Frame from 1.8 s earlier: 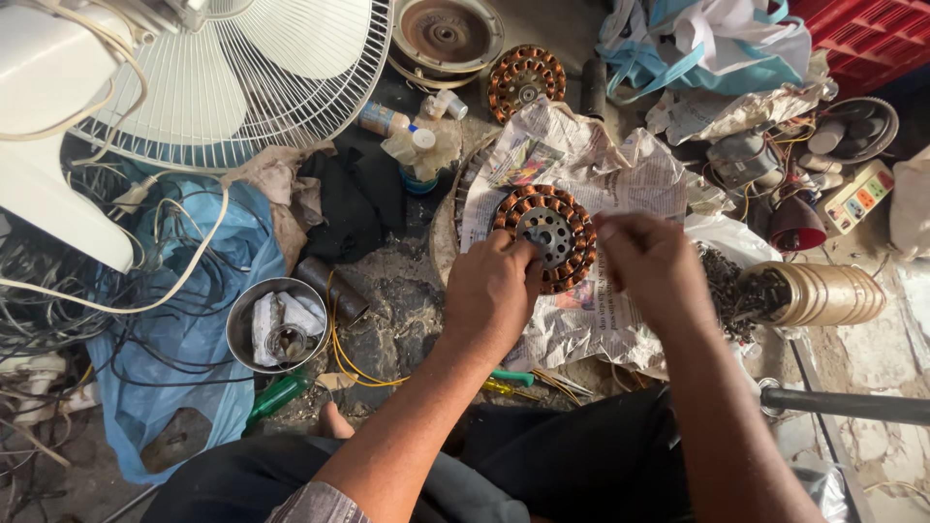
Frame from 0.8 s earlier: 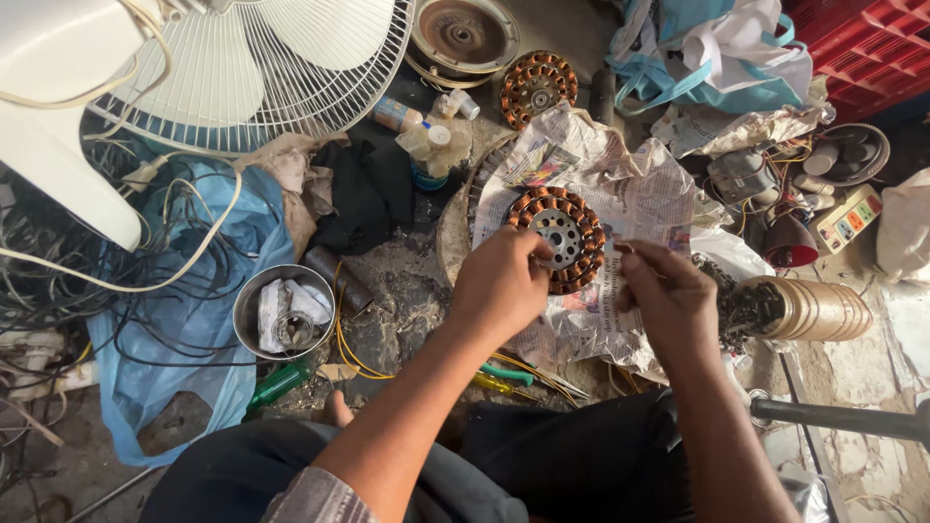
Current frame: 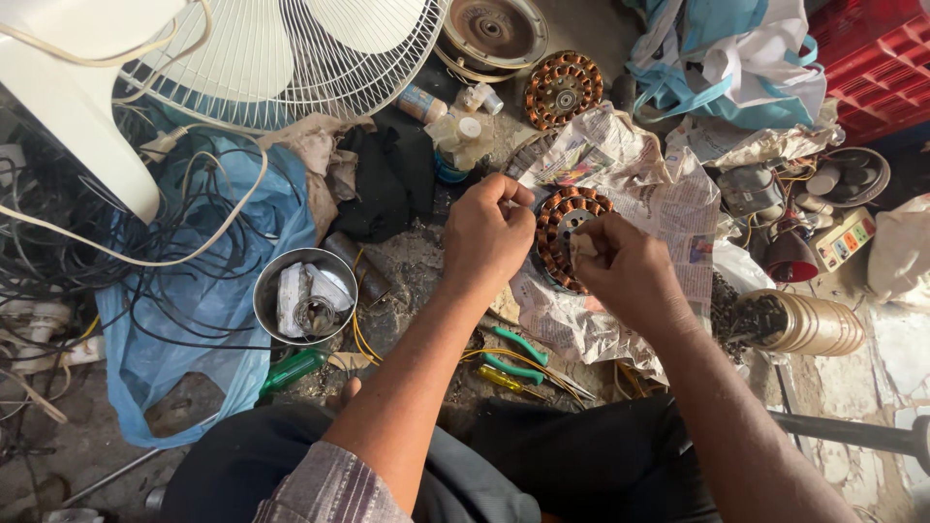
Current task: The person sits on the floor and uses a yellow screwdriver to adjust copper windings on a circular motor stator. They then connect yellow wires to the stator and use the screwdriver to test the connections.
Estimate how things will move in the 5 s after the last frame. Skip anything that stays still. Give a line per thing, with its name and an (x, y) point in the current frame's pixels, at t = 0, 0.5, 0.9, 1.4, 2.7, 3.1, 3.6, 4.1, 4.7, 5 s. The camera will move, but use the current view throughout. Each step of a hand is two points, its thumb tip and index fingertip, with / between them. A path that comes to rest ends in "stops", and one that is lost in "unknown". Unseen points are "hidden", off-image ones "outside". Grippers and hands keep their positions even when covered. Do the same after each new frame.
small piece of red sandpaper: (584, 247) (587, 266) (629, 244) (618, 238) hidden hidden hidden (605, 266) (621, 245) (626, 237)
left hand: (520, 209)/(521, 200) (520, 210)/(520, 205) (520, 211)/(520, 205) (520, 211)/(521, 204) (570, 267)/(566, 264) (573, 267)/(562, 261) (573, 264)/(569, 265) (562, 261)/(557, 251) (553, 238)/(547, 229) (553, 242)/(551, 232)
right hand: (583, 252)/(585, 234) (581, 267)/(567, 256) (611, 256)/(611, 240) (618, 237)/(623, 220) (622, 252)/(621, 250) (586, 269)/(590, 258) (650, 247)/(639, 232) (581, 266)/(583, 249) (618, 241)/(619, 227) (566, 229)/(566, 214)

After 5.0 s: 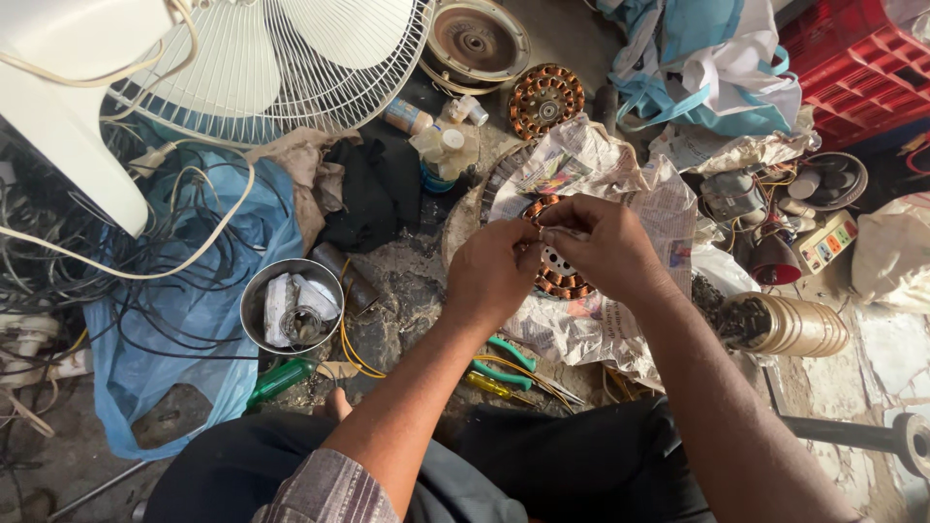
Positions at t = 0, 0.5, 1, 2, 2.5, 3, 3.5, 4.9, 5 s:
small piece of red sandpaper: (607, 242) (615, 229) (624, 217) (601, 189) (588, 191) hidden hidden hidden hidden
right hand: (550, 235)/(549, 220) (541, 243)/(537, 227) (638, 206)/(635, 189) (582, 218)/(580, 206) (586, 208)/(580, 198) (568, 232)/(565, 217) (595, 187)/(592, 171) (538, 236)/(540, 223) (546, 226)/(545, 217)

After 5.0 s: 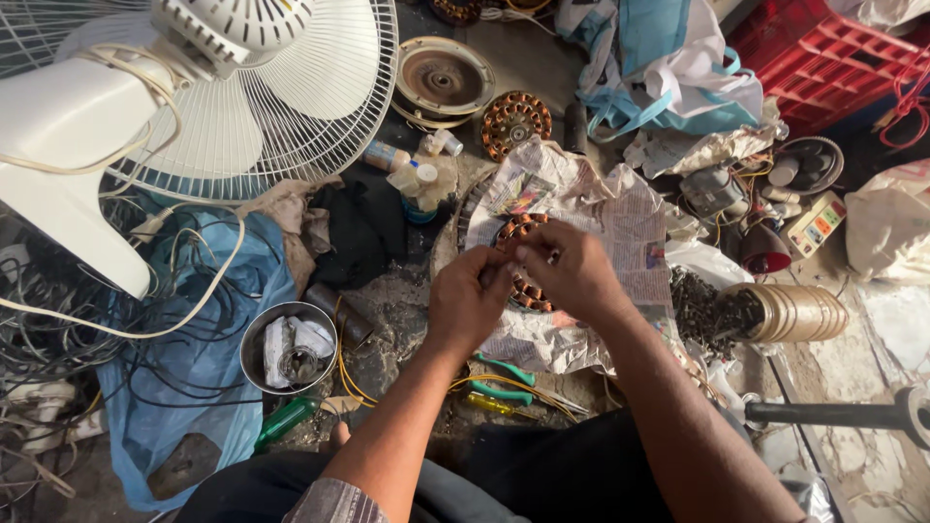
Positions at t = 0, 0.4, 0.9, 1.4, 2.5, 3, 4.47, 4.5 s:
pair of yellow test wires: (353, 388) (353, 388) (353, 388) (436, 409) (412, 354) (372, 331) (404, 351) (404, 353)
small piece of red sandpaper: hidden (643, 314) (578, 369) hidden hidden (471, 439) stops
left hand: (512, 269)/(506, 267) (505, 270)/(498, 262) (527, 318)/(524, 295) (394, 308)/(378, 301) (422, 349)/(420, 338) (400, 339)/(400, 312) (418, 341)/(418, 329) (419, 341)/(420, 329)
right hand: (527, 250)/(525, 240) (651, 309)/(641, 304) (590, 379)/(587, 367) (517, 454)/(510, 439) (469, 422)/(468, 393) (661, 350)/(665, 340) (681, 351)/(685, 348) (679, 351)/(682, 349)

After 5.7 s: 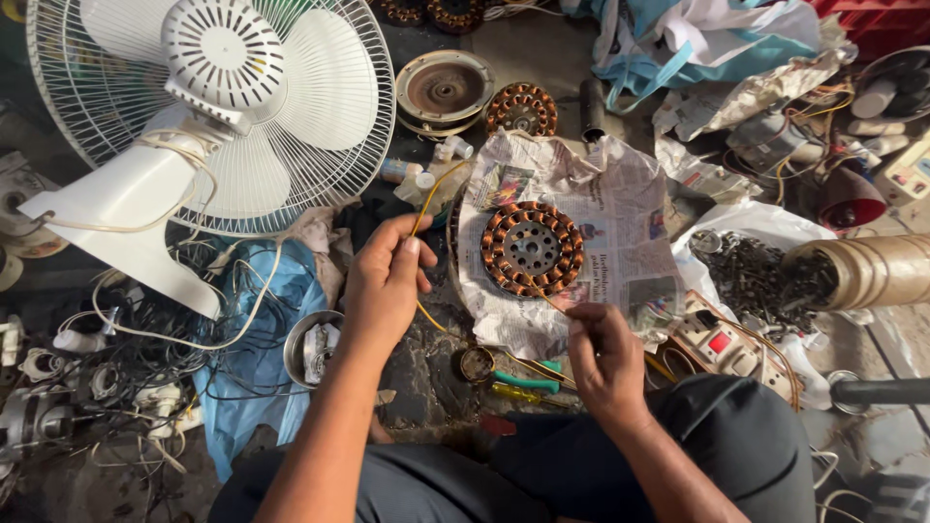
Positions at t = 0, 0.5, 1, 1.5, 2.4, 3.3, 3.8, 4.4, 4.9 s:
pair of yellow test wires: (414, 247) (433, 242) (436, 246) (444, 244) (436, 254) (436, 259) (435, 258) (431, 263) (476, 291)
left hand: (414, 243)/(425, 228) (425, 249)/(426, 236) (429, 251)/(432, 239) (436, 254)/(437, 241) (426, 262)/(429, 254) (428, 264)/(429, 256) (427, 264)/(430, 256) (423, 271)/(427, 260) (468, 303)/(474, 289)
right hand: (578, 323)/(572, 315) (554, 328)/(551, 316) (574, 335)/(568, 329) (568, 335)/(563, 329) (569, 337)/(564, 331) (573, 331)/(571, 327) (572, 334)/(567, 328) (625, 307)/(619, 301) (622, 308)/(614, 303)

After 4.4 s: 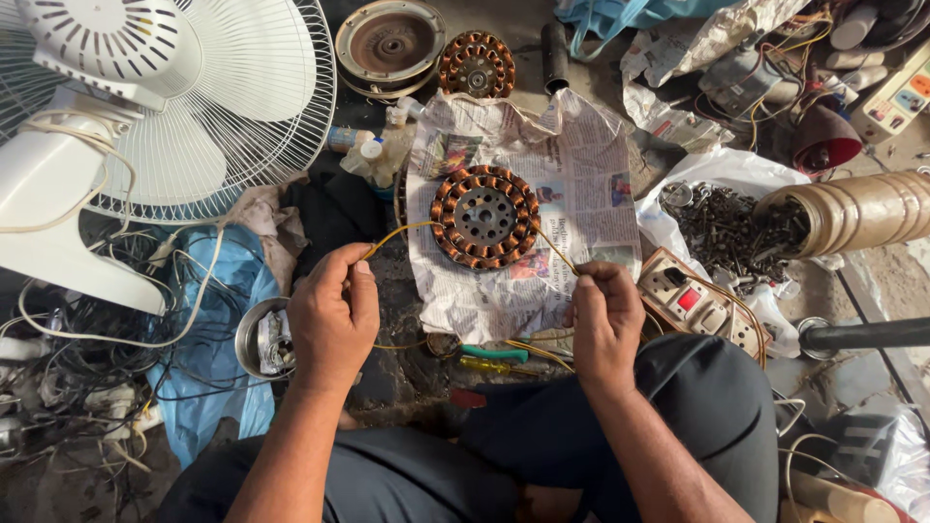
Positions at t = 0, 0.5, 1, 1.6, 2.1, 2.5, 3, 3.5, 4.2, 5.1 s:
pair of yellow test wires: (372, 251) (424, 277) (420, 272) (423, 272) (367, 277) (411, 262) (416, 265) (419, 276) (417, 273) (417, 369)
left hand: (362, 261)/(366, 249) (415, 292)/(419, 276) (410, 288)/(412, 272) (410, 291)/(413, 275) (358, 293)/(362, 277) (399, 284)/(399, 266) (403, 295)/(402, 269) (404, 317)/(404, 277) (406, 304)/(402, 273) (403, 336)/(411, 335)
right hand: (584, 281)/(578, 274) (582, 282)/(573, 277) (576, 284)/(568, 282) (581, 272)/(574, 264) (556, 288)/(543, 280) (546, 281)/(537, 271) (551, 284)/(543, 272) (556, 286)/(547, 275) (554, 287)/(545, 277) (476, 347)/(475, 332)

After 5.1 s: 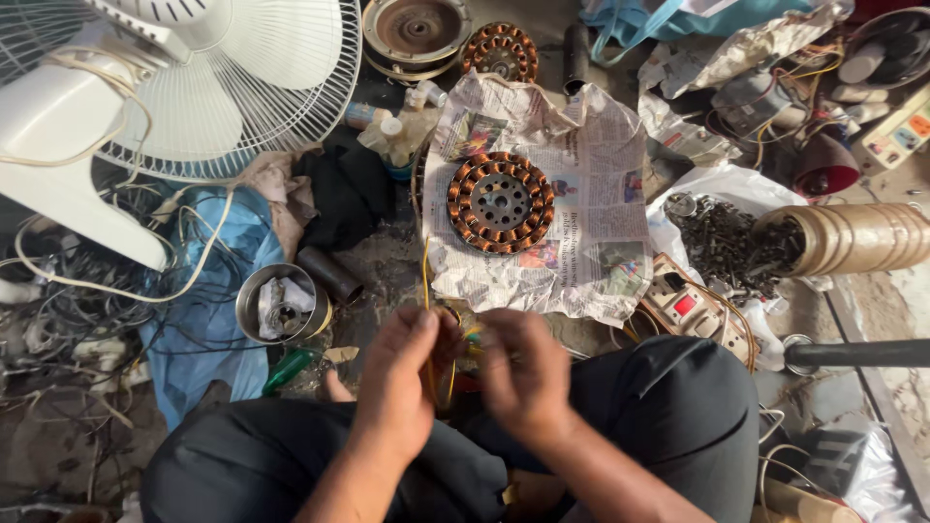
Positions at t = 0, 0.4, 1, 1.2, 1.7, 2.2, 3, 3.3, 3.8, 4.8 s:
copper-wound motor stator with grey hub: (500, 202) (500, 202) (500, 202) (500, 202) (500, 202) (500, 202) (499, 223) stops
pair of yellow test wires: (433, 349) (375, 353) (373, 329) (375, 303) (375, 290) (356, 288) (364, 283) (364, 280) (369, 279) (372, 280)
yellow screwdriver: (478, 376) (472, 381) (452, 380) (429, 402) (487, 355) (564, 294) (532, 218) (541, 193) (609, 198) (590, 192)
crumpled newspaper sheet: (555, 203) (555, 203) (555, 203) (555, 203) (555, 203) (554, 203) (552, 230) stops
left hand: (421, 316)/(429, 316) (366, 322)/(376, 327) (357, 301)/(369, 304) (358, 271)/(373, 272) (357, 257)/(370, 261) (337, 260)/(353, 262) (349, 255)/(365, 260) (349, 255)/(365, 261) (348, 253)/(368, 260) (355, 250)/(372, 255)
right hand: (492, 333)/(492, 318) (474, 410)/(466, 383) (473, 399)/(485, 380) (452, 409)/(470, 381) (424, 405)/(427, 383) (535, 326)/(541, 314) (555, 202)/(521, 184) (563, 189)/(549, 170) (571, 185)/(569, 179) (543, 172)/(549, 167)

